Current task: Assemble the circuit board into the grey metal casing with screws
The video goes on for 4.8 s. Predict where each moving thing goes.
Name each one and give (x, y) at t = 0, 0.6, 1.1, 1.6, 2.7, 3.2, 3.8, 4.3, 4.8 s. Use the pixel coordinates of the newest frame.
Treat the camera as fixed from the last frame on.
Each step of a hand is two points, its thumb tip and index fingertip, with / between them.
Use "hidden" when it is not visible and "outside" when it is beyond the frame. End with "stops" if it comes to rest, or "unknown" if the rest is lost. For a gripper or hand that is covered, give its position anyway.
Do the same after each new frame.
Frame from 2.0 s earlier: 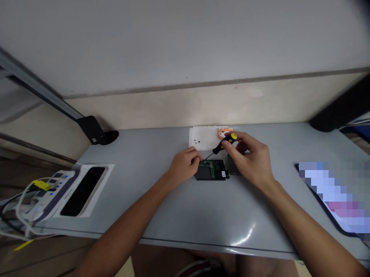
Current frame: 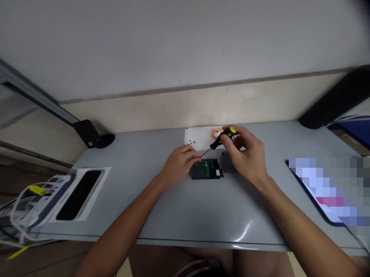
black and yellow screwdriver: (219, 142) (217, 144) (214, 145) (212, 146) (204, 142) (203, 141) (205, 141) (208, 142) (211, 145)
left hand: (199, 156)/(200, 159) (200, 158)/(201, 158) (194, 152)/(194, 159) (195, 154)/(192, 162) stops
right hand: (221, 136)/(220, 132) (218, 139)/(219, 134) (214, 141)/(215, 137) (213, 142)/(214, 138) (194, 140)/(200, 139) (208, 119)/(197, 131) (209, 121)/(197, 127) (216, 118)/(202, 131) (214, 121)/(213, 133)

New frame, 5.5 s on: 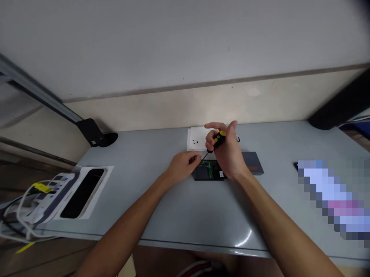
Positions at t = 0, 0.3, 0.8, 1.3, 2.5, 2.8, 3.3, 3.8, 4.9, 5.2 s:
black and yellow screwdriver: (215, 143) (208, 145) (210, 143) (213, 143) (213, 148) (208, 145) (277, 138) (272, 163) (237, 168) (246, 137)
grey metal casing cover: (251, 162) (251, 162) (251, 162) (251, 162) (251, 162) (251, 162) (251, 162) (243, 163) (213, 166) (213, 167)
left hand: (199, 157)/(195, 166) (199, 157)/(196, 165) (199, 157)/(196, 165) (199, 156)/(194, 166) (197, 157)/(198, 165) (197, 157)/(197, 165) (200, 165)/(201, 164) (198, 182)/(206, 155) (204, 188)/(207, 154) (206, 181)/(207, 160)
right hand: (226, 119)/(208, 131) (215, 127)/(212, 134) (220, 120)/(206, 127) (221, 117)/(207, 131) (218, 125)/(212, 134) (212, 128)/(211, 131) (243, 127)/(244, 133) (252, 172)/(243, 157) (222, 176)/(214, 160) (280, 113)/(251, 127)

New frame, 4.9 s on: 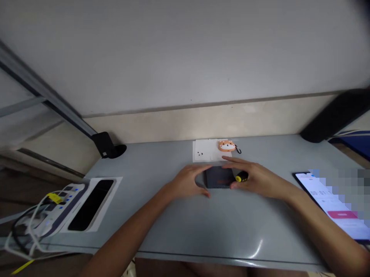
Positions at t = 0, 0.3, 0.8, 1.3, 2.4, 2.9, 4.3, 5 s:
black and yellow screwdriver: (241, 177) (247, 149) (225, 152) (224, 151) (234, 152) (227, 161) (225, 155) (229, 153)
casing base with green circuit board: (219, 182) (219, 183) (211, 173) (213, 174) (212, 174) (212, 173) (225, 187) (206, 180)
grey metal casing cover: (219, 176) (219, 177) (210, 167) (212, 169) (212, 169) (212, 169) (224, 181) (207, 175)
left hand: (211, 198)/(212, 165) (212, 192)/(212, 170) (200, 168)/(202, 171) (206, 176)/(205, 166) (206, 177)/(205, 167) (203, 176)/(200, 164) (213, 187)/(213, 187) (195, 176)/(197, 178)
right hand: (228, 185)/(219, 171) (273, 130)/(250, 141) (230, 144)/(225, 151) (230, 144)/(225, 151) (244, 142)/(240, 149) (236, 148)/(231, 156) (232, 145)/(228, 153) (239, 141)/(233, 152)

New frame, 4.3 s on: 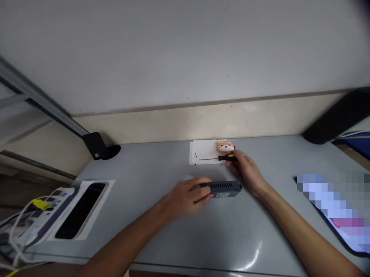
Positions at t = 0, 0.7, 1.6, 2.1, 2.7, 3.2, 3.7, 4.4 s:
black and yellow screwdriver: (223, 158) (228, 157) (240, 165) (240, 164) (241, 164) (240, 164) (240, 164) (246, 157)
casing base with green circuit board: (223, 193) (202, 186) hidden hidden hidden hidden hidden (207, 184)
grey metal casing cover: (222, 188) (203, 180) (213, 182) (214, 181) (214, 181) (214, 181) (214, 180) (206, 178)
left hand: (209, 194)/(210, 194) (190, 181)/(193, 183) (210, 181)/(215, 178) (212, 180)/(215, 181) (211, 181)/(218, 180) (211, 181)/(219, 181) (210, 180)/(217, 183) (201, 180)/(201, 177)
right hand: (231, 148)/(227, 155) (238, 144)/(231, 155) (246, 151)/(243, 157) (247, 150)/(244, 156) (248, 150)/(246, 156) (247, 150)/(244, 156) (248, 149)/(243, 158) (258, 146)/(252, 152)

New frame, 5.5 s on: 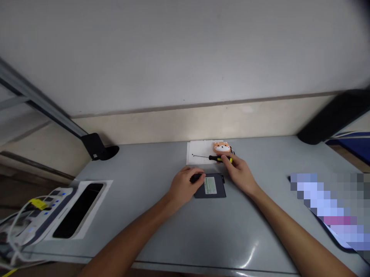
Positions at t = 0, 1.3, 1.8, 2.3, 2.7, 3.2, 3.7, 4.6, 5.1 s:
black and yellow screwdriver: (214, 158) (236, 156) (227, 167) (226, 169) (229, 166) (213, 160) (214, 157) (235, 160) (234, 159)
grey metal casing cover: (209, 183) (212, 183) (211, 182) (211, 182) (212, 182) (214, 182) (206, 178) (206, 173) (207, 173)
left hand: (202, 174)/(204, 175) (202, 175)/(203, 183) (204, 191)/(202, 170) (205, 189)/(199, 177) (204, 186)/(195, 183) (207, 188)/(200, 186) (198, 179)/(194, 178) (201, 173)/(209, 164) (200, 174)/(212, 167)
right hand: (221, 155)/(215, 155) (252, 151)/(245, 154) (240, 159)/(234, 163) (239, 159)/(233, 164) (242, 154)/(236, 160) (217, 158)/(212, 158) (219, 156)/(215, 155) (248, 145)/(240, 155) (247, 145)/(240, 154)

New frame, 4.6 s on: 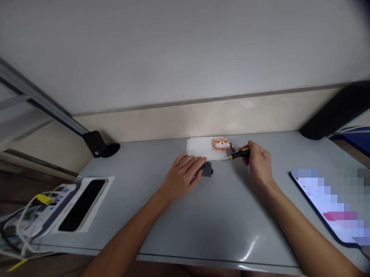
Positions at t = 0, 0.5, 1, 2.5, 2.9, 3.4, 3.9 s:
black and yellow screwdriver: (234, 155) (234, 155) (237, 154) (244, 150) (251, 149) (240, 188) (232, 189)
grey metal casing cover: (205, 169) (206, 169) (206, 169) (204, 171) (207, 171) (209, 176) (209, 176)
left hand: (200, 169)/(208, 160) (199, 170)/(211, 163) (199, 170)/(210, 162) (198, 172)/(196, 165) (198, 164)/(197, 167) (198, 166)/(202, 169) (198, 168)/(203, 164)
right hand: (247, 140)/(239, 150) (247, 141)/(239, 150) (250, 141)/(242, 150) (260, 142)/(249, 146) (270, 139)/(255, 145) (247, 171)/(242, 187) (236, 178)/(237, 194)

